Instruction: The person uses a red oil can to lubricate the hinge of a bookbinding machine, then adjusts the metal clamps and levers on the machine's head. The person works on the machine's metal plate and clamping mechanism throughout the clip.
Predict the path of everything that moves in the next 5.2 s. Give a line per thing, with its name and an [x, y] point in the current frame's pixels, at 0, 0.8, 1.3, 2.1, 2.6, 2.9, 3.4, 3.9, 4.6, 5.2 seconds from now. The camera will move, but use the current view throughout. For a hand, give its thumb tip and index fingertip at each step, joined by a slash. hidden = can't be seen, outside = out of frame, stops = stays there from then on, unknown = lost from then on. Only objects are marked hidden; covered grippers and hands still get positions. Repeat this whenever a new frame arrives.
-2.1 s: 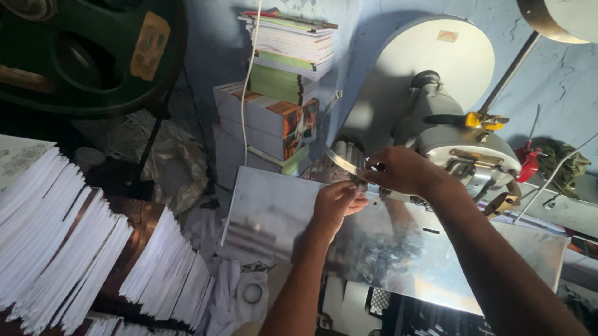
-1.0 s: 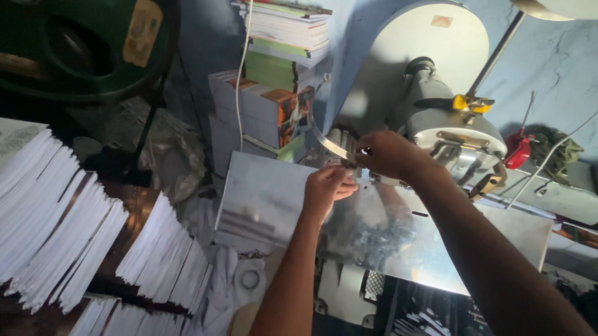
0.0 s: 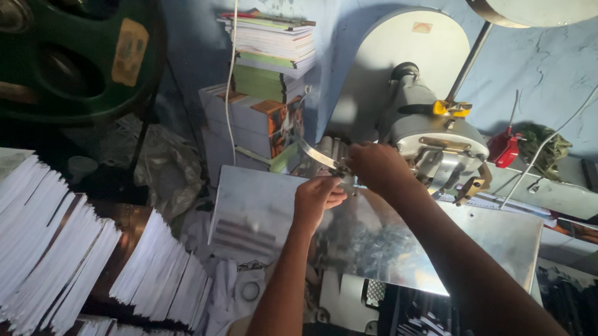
left hand: [335, 181]/[339, 184] [334, 177]/[333, 179] [345, 171]/[341, 154] [344, 170]/[346, 161] [345, 166]/[349, 156] [345, 169]/[347, 161] stops
right hand: [350, 162]/[358, 162] [345, 165]/[357, 164] [348, 171]/[352, 158] [354, 191]/[356, 187] [356, 185]/[360, 183] [355, 185]/[360, 183] [354, 189]/[353, 181] [351, 184]/[353, 182] stops

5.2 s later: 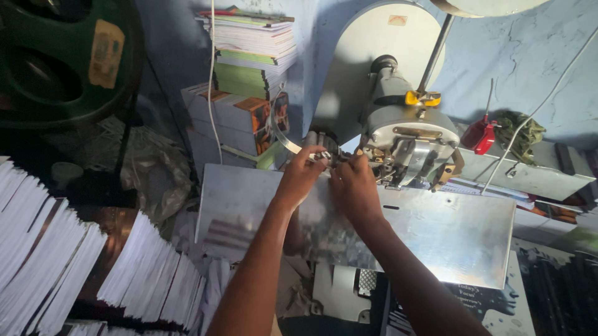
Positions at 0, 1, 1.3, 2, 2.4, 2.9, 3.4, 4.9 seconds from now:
left hand: [327, 161]/[327, 150] [323, 167]/[325, 151] [322, 172]/[325, 152] [325, 173]/[327, 151] [325, 172]/[323, 151] [325, 175]/[328, 149] [326, 177]/[326, 150] [325, 163]/[329, 150]

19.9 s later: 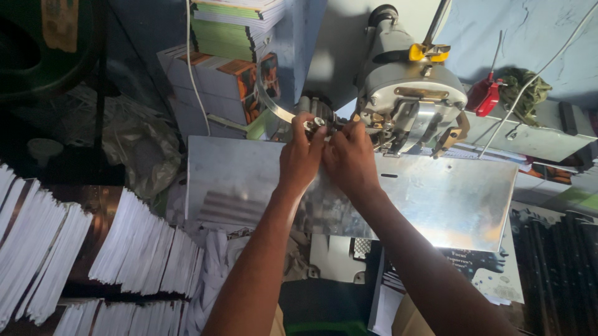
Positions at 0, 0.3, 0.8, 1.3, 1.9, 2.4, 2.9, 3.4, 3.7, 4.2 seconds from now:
left hand: [323, 128]/[312, 116] [320, 129]/[314, 119] [315, 129]/[316, 117] [318, 154]/[319, 112] [308, 150]/[318, 117] [314, 148]/[319, 118] [312, 156]/[311, 108] stops
right hand: [327, 147]/[333, 144] [326, 147]/[333, 145] [328, 148]/[333, 145] [328, 147]/[334, 145] [328, 147]/[333, 143] [327, 148]/[333, 145] [329, 146]/[334, 144] [329, 148]/[335, 144] [334, 153]/[335, 146] [341, 171]/[341, 160]

